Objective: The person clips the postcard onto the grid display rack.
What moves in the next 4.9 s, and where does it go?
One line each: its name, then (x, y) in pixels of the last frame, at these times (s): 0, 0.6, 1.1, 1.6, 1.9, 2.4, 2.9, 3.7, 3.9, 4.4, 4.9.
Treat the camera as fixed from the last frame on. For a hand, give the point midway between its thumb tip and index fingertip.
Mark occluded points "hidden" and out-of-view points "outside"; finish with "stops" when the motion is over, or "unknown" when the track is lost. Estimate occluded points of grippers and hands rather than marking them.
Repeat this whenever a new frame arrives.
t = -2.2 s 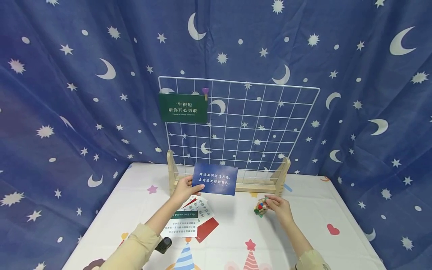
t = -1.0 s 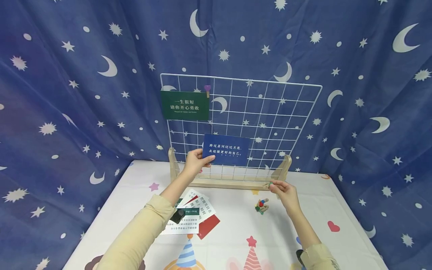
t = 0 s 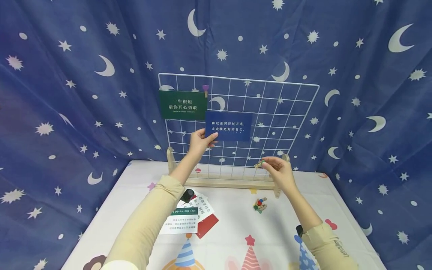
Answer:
blue postcard: (229, 126) (234, 119) (236, 111) (234, 110) (235, 110) (234, 110) (234, 110) (233, 109) (234, 109) (234, 112) (235, 114)
teal heart wooden clip: (259, 164) (256, 147) (265, 114) (264, 94) (265, 91) (260, 93) stops
left hand: (215, 132) (220, 124) (223, 117) (220, 115) (221, 115) (220, 114) (221, 115) (220, 115) (219, 114) (214, 119) (215, 120)
right hand: (262, 161) (258, 144) (268, 110) (267, 89) (268, 86) (263, 88) (264, 89) (259, 90) (258, 91) (257, 90) (261, 88)

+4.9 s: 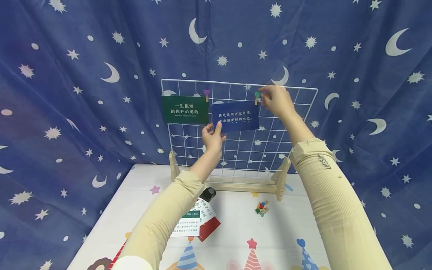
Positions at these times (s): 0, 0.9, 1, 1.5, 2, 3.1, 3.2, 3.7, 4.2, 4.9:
left hand: (216, 123) (214, 124) (215, 124) (212, 123) (212, 125) (203, 140) (201, 142) (196, 150) (190, 154) (174, 155)
right hand: (260, 92) (258, 93) (259, 93) (262, 94) (265, 101) (262, 126) (262, 128) (264, 138) (268, 147) (271, 161)

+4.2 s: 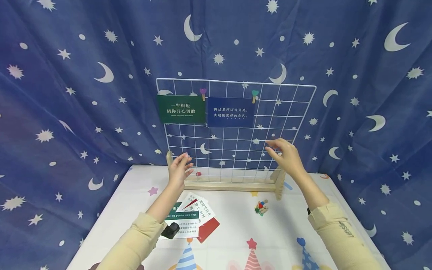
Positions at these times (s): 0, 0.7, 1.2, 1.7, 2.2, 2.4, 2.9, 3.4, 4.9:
left hand: (187, 154) (170, 156) (161, 166) (161, 181) (161, 197) (163, 202) (170, 212) (173, 219) (170, 224)
right hand: (266, 146) (270, 160) (277, 172) (277, 184) (274, 199) (275, 202) (273, 207) (270, 206) (267, 204)

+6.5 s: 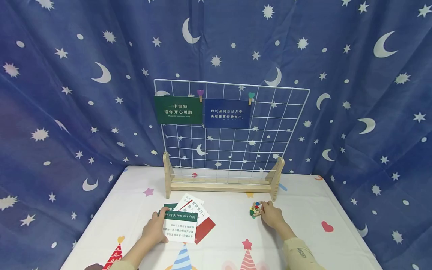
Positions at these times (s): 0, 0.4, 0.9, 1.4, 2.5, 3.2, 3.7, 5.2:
white postcard with green stripe: (180, 227) (178, 226) (183, 225) (188, 223) (191, 217) (192, 203) (198, 198) (196, 205)
red heart wooden clip: (258, 208) (257, 205) (256, 202) (256, 201) (255, 197) (258, 197) (259, 200) (255, 202)
left hand: (168, 224) (167, 221) (169, 218) (174, 221) (179, 218) (179, 203) (182, 201) (190, 196)
right hand: (261, 209) (261, 208) (260, 205) (260, 204) (254, 200) (250, 197) (251, 199) (254, 200)

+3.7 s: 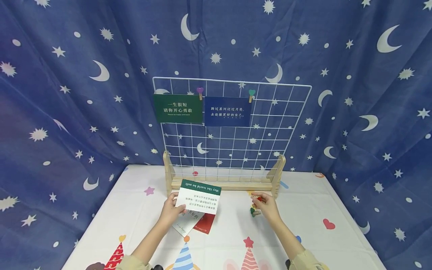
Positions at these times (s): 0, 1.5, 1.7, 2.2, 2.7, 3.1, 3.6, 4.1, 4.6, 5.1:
white postcard with green stripe: (198, 197) (196, 204) (197, 201) (205, 194) (209, 199) (206, 207) (210, 207) (213, 202) (222, 186) (236, 170)
red heart wooden clip: (260, 198) (256, 201) (263, 198) (265, 198) (271, 196) (275, 197) (271, 197) (270, 199) (278, 192) (289, 173)
left hand: (183, 200) (191, 195) (192, 196) (196, 196) (195, 192) (191, 191) (197, 193) (194, 195) (205, 185) (220, 169)
right hand: (252, 197) (255, 199) (260, 196) (264, 195) (269, 194) (272, 194) (270, 197) (270, 199) (276, 192) (289, 173)

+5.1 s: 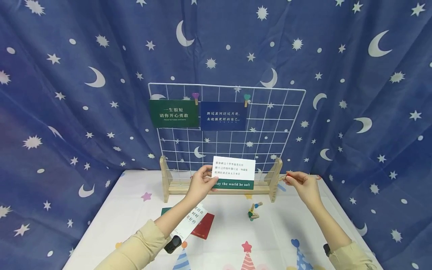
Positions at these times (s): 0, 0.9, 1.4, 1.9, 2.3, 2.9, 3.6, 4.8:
white postcard with green stripe: (233, 173) (249, 150) (258, 141) (267, 127) (272, 121) (272, 118) stops
red heart wooden clip: (286, 175) (305, 149) (304, 130) (308, 109) (307, 100) (303, 97) (298, 102) (296, 102)
left hand: (217, 173) (227, 153) (236, 144) (247, 131) (250, 127) (252, 124) (253, 126) (241, 144)
right hand: (286, 176) (308, 149) (309, 128) (313, 105) (312, 96) (307, 93) (301, 96) (297, 97)

